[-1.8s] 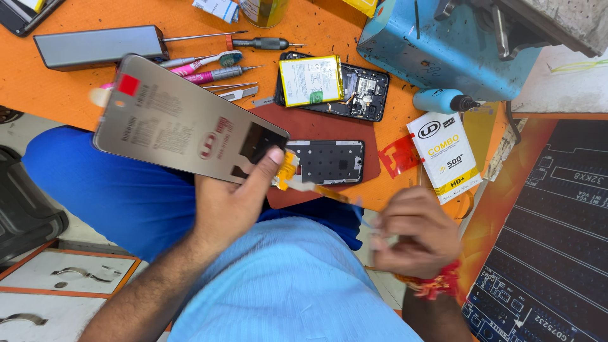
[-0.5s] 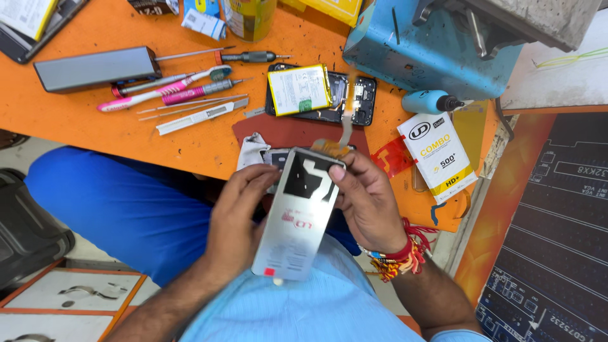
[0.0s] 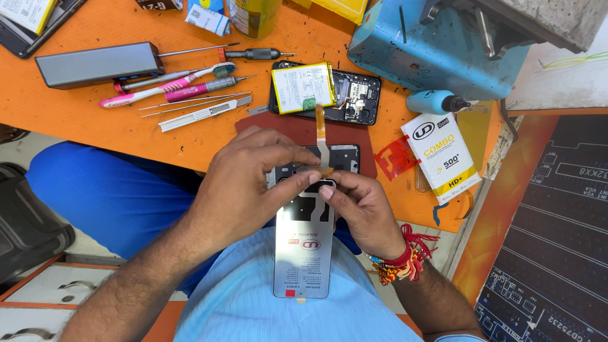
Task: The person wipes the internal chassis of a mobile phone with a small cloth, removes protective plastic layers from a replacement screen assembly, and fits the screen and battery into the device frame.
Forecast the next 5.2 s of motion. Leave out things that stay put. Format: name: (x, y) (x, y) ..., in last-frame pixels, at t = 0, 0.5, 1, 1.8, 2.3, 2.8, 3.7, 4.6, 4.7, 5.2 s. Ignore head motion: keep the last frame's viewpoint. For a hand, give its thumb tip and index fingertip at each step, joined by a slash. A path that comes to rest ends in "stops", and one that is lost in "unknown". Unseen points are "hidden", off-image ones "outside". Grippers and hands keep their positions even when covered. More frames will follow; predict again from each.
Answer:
replacement phone screen: (304, 237) (306, 237) (309, 240) (304, 244) (304, 243) (305, 244) (306, 237) (311, 213) (303, 202) (291, 189)
left hand: (312, 180)/(310, 163) (308, 201)/(314, 182) (310, 211)/(320, 195) (310, 221)/(316, 199) (281, 189)/(276, 172) (279, 188)/(270, 162) (289, 220)/(280, 207) (285, 197)/(281, 168) (299, 206)/(278, 155) (305, 240)/(283, 139)
right hand: (326, 192)/(317, 194) (331, 196)/(318, 184) (352, 176)/(310, 183) (315, 186)/(302, 203) (314, 190)/(297, 200) (311, 206)/(296, 198) (332, 192)/(314, 188) (347, 173)/(327, 163) (347, 167)/(327, 153) (345, 183)/(340, 170)

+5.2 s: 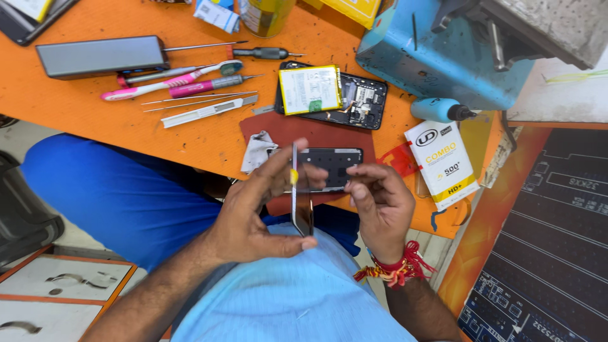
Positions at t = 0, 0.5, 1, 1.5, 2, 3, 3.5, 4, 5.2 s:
replacement phone screen: (301, 190) (325, 214) (325, 210) (322, 209) (255, 172) (273, 176) (271, 181) (275, 178) (299, 171)
black phone chassis: (318, 170) (318, 170) (318, 170) (318, 170) (318, 170) (318, 170) (342, 174) (340, 162) (348, 157)
left hand: (313, 242)/(294, 139) (318, 269)/(330, 172) (318, 265)/(325, 172) (323, 253)/(320, 171) (273, 212)/(250, 134) (278, 223)/(252, 141) (264, 217)/(255, 152) (272, 222)/(258, 153) (296, 214)/(285, 148)
right hand: (353, 185)/(348, 172) (338, 208)/(347, 188) (339, 212)/(352, 198) (345, 208)/(372, 201) (413, 158)/(414, 149) (351, 195)/(365, 140) (365, 203)/(386, 137) (359, 190)/(375, 117) (350, 189)/(369, 106)

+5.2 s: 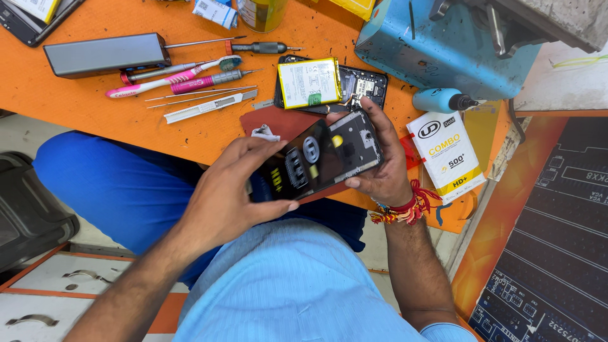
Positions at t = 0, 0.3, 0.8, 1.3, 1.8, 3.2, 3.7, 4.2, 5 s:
replacement phone screen: (295, 166) (322, 143) (338, 144) (340, 146) (339, 151) (382, 173) (377, 177) stops
left hand: (292, 209)/(280, 144) (316, 187)/(302, 123) (331, 190)/(314, 125) (331, 195)/(317, 131) (332, 198)/(321, 133) (305, 218)/(309, 192) (315, 222)/(310, 215) (316, 220)/(311, 212) (314, 217)/(316, 215)
right hand: (345, 183)/(365, 100) (350, 172)/(364, 100) (361, 170)/(369, 102) (361, 174)/(368, 100) (358, 176)/(368, 104) (413, 158)/(393, 132) (413, 165)/(396, 134) (391, 167)/(403, 125) (389, 164)/(388, 129)

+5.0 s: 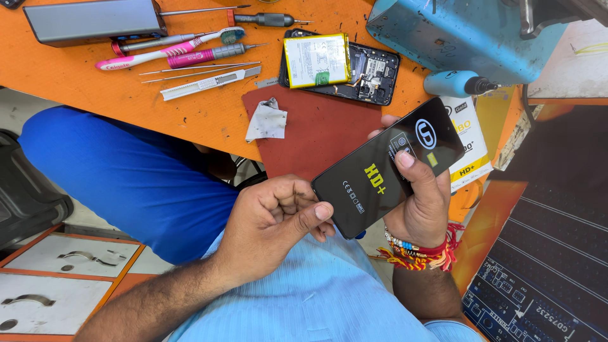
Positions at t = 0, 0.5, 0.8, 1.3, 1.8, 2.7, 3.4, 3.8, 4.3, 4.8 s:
replacement phone screen: (388, 168) (389, 167) (393, 168) (405, 178) hidden hidden hidden hidden hidden hidden
black phone chassis: hidden hidden hidden (405, 174) (373, 170) (375, 182) (379, 185) (380, 186) (381, 183) (381, 190)
left hand: (322, 210)/(323, 209) (320, 210)/(329, 213) (323, 214)/(331, 215) (339, 229)/(330, 210) (337, 240)/(335, 241) (362, 202)/(356, 190) (361, 210)/(371, 182) (359, 210)/(372, 181) (354, 200)/(374, 177) (349, 203)/(371, 188)
right hand: (403, 158)/(403, 120) (405, 156)/(405, 119) (409, 159)/(408, 119) (417, 178)/(414, 129) (412, 188)/(379, 127) (369, 205)/(358, 171) (372, 210)/(359, 170) (369, 213)/(361, 176) stops

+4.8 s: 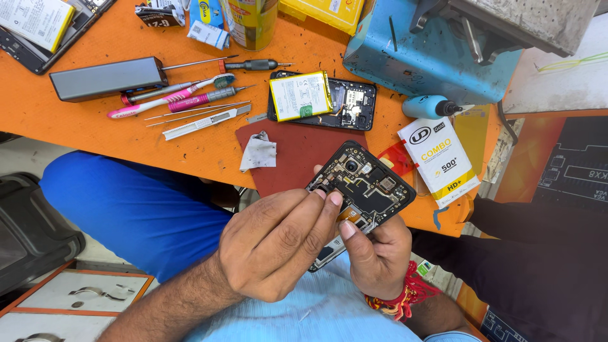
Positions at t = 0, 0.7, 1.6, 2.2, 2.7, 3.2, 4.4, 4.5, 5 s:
black phone chassis: (351, 199) (351, 198) (351, 203) (352, 203) (350, 203) (353, 207) (356, 213) stops
left hand: (322, 212)/(335, 197) (335, 218)/(333, 195) (337, 221)/(333, 195) (337, 224)/(338, 197) (333, 220)/(337, 195) (337, 227)/(337, 202) (335, 232)/(339, 209) (331, 229)/(338, 208) (336, 230)/(339, 209)
right hand: (349, 223)/(338, 187) (343, 224)/(336, 200) (343, 225)/(337, 197) (343, 227)/(338, 200) (344, 225)/(338, 200) (344, 231)/(339, 204) (347, 235)/(337, 213) stops

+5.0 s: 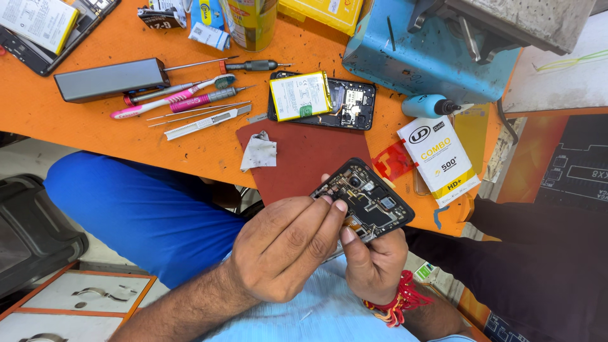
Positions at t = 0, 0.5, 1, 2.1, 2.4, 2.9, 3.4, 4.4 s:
black phone chassis: (353, 207) (346, 217) (354, 222) (352, 221) (352, 219) (350, 218) (346, 211) (314, 168)
left hand: (336, 224)/(338, 202) (320, 215)/(315, 185) (331, 231)/(326, 204) (331, 234)/(327, 208) (329, 234)/(325, 207) (327, 231)/(325, 202) (322, 219)/(319, 193) (294, 165)/(292, 143)
right hand: (348, 228)/(339, 206) (360, 228)/(351, 201) (360, 227)/(349, 207) (353, 229)/(348, 211) (354, 227)/(348, 210) (358, 224)/(346, 207) (352, 214)/(346, 201) (324, 168)/(314, 148)

